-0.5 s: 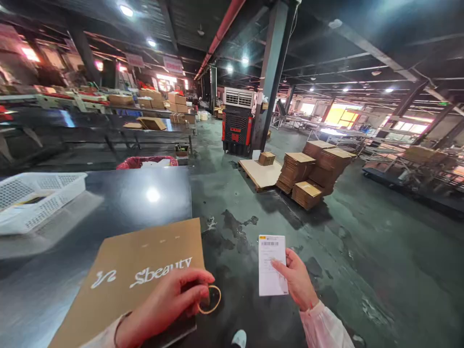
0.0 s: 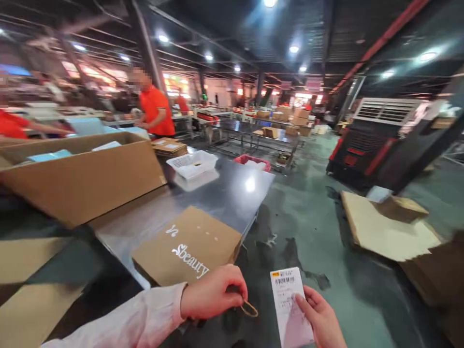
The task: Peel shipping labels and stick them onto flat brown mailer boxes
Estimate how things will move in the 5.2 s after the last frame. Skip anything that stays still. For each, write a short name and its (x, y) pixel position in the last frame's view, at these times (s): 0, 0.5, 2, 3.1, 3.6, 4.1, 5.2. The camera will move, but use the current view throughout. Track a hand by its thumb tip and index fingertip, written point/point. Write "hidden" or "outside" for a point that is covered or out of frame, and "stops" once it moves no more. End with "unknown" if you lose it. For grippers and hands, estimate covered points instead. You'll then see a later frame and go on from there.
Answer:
strip of white shipping labels: (291, 307) (268, 226) (250, 259) (245, 297) (193, 284) (232, 229) (225, 256)
flat brown Sbeauty mailer box: (187, 251) (187, 251) (187, 251) (187, 251) (185, 240) (229, 190) (231, 196)
left hand: (240, 303)/(247, 307) (224, 158)/(222, 163) (246, 250)/(248, 251) (240, 288)/(246, 289) (167, 271)/(169, 271) (220, 203)/(223, 211) (216, 243)/(217, 251)
right hand: (296, 294)/(292, 287) (274, 213)/(272, 216) (248, 246)/(241, 251) (174, 242)/(162, 229) (208, 222)/(204, 219) (236, 185)/(233, 180) (207, 241)/(210, 243)

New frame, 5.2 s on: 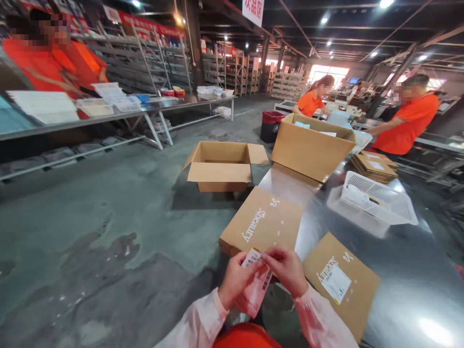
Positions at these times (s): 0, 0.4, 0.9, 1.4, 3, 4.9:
strip of white shipping labels: (255, 282) (239, 292) (245, 235) (278, 246) (246, 232) (223, 265)
flat brown Sbeauty mailer box: (262, 224) (262, 224) (271, 231) (349, 274) (345, 278) hidden
flat brown Sbeauty mailer box: hidden hidden hidden (264, 234) (268, 233) (342, 280)
left hand: (262, 263)/(256, 268) (235, 306)/(241, 308) (248, 216)/(247, 215) (284, 256)/(280, 250) (247, 217)/(248, 219) (223, 267)/(228, 273)
right hand: (263, 251)/(263, 255) (266, 216)/(275, 208) (285, 251)/(292, 244) (345, 286)/(356, 278) (282, 252)/(290, 240) (243, 268)/(243, 243)

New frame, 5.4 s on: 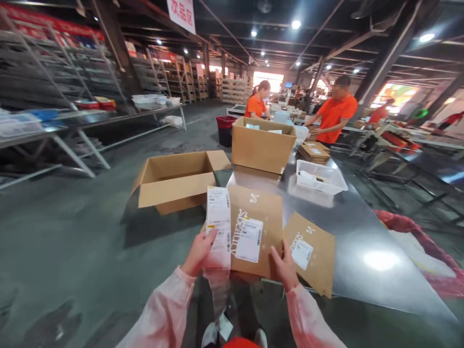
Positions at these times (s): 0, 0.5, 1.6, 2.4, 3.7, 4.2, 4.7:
strip of white shipping labels: (218, 232) (242, 278) (222, 280) (215, 236) (222, 284) (193, 274) (225, 235)
flat brown Sbeauty mailer box: (252, 232) (304, 255) (304, 255) (304, 255) (304, 255) (304, 255) hidden
flat brown Sbeauty mailer box: hidden (227, 234) (227, 234) (244, 237) (315, 246) stops
flat brown Sbeauty mailer box: hidden hidden hidden hidden (223, 233) (223, 233) (266, 238)
left hand: (219, 227)/(223, 230) (246, 288)/(246, 268) (222, 279)/(227, 277) (221, 225)/(222, 229) (224, 284)/(227, 281) (196, 254)/(201, 259) (225, 226)/(230, 230)

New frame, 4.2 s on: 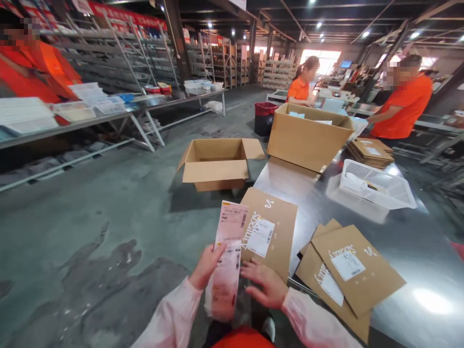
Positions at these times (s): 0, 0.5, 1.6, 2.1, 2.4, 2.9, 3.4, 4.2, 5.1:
strip of white shipping labels: (227, 259) (262, 231) (252, 269) (226, 260) (243, 233) (289, 267) (256, 285) (246, 272) (272, 231)
flat brown Sbeauty mailer box: (266, 232) (308, 246) (331, 268) (331, 268) (331, 268) hidden hidden hidden hidden
flat brown Sbeauty mailer box: hidden hidden (260, 231) (260, 231) (269, 232) (331, 261) (331, 261) (331, 261) hidden
flat brown Sbeauty mailer box: hidden hidden hidden hidden hidden (259, 228) (259, 228) (259, 228) (325, 242)
left hand: (232, 241)/(234, 246) (264, 222)/(266, 226) (252, 274)/(254, 270) (231, 240)/(235, 245) (250, 219)/(248, 221) (290, 283)/(289, 265) (261, 262)/(254, 272) (246, 287)/(249, 287) (272, 225)/(275, 228)
right hand: (252, 277)/(247, 256) (332, 267)/(339, 258) (266, 219)/(267, 220) (247, 292)/(240, 270) unknown

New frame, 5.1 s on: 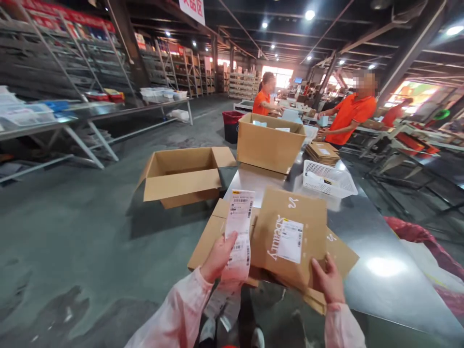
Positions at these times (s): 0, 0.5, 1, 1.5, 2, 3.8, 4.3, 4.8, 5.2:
strip of white shipping labels: (238, 237) (230, 284) (219, 281) (196, 273) (231, 245) (211, 240) (238, 251) (218, 284) (210, 292)
flat brown Sbeauty mailer box: (290, 237) (308, 254) (308, 254) (308, 254) (308, 254) hidden hidden hidden hidden
flat brown mailer box with small print: (218, 237) (218, 237) (218, 237) (218, 237) (270, 243) (299, 255) hidden hidden hidden
flat brown mailer box with small print: hidden hidden hidden hidden (210, 240) (237, 237) (267, 245) (302, 254) (302, 254)
left hand: (236, 232)/(242, 233) (233, 267)/(233, 269) (221, 279)/(223, 276) (195, 259)/(201, 267) (229, 233)/(234, 237) (213, 231)/(213, 238) (237, 256)/(243, 253) (220, 265)/(221, 271) (209, 300)/(215, 297)
right hand: (307, 257)/(315, 251) (228, 280)/(227, 269) (230, 229)/(234, 230) (220, 292)/(214, 271) unknown

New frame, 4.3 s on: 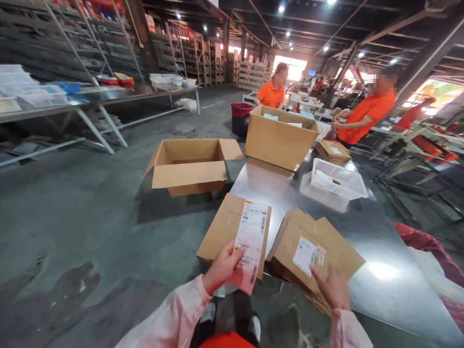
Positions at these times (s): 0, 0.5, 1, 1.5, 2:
strip of white shipping labels: (249, 245) (228, 275) (218, 281) (212, 254) (242, 236)
flat brown mailer box with small print: (275, 240) (309, 252) (309, 252) (309, 252) hidden
flat brown mailer box with small print: (231, 232) (231, 232) (231, 232) (241, 229) (314, 249)
left hand: (249, 249)/(253, 247) (230, 257)/(231, 262) (218, 288)/(223, 285) (219, 225)/(219, 231) (245, 240)/(248, 237)

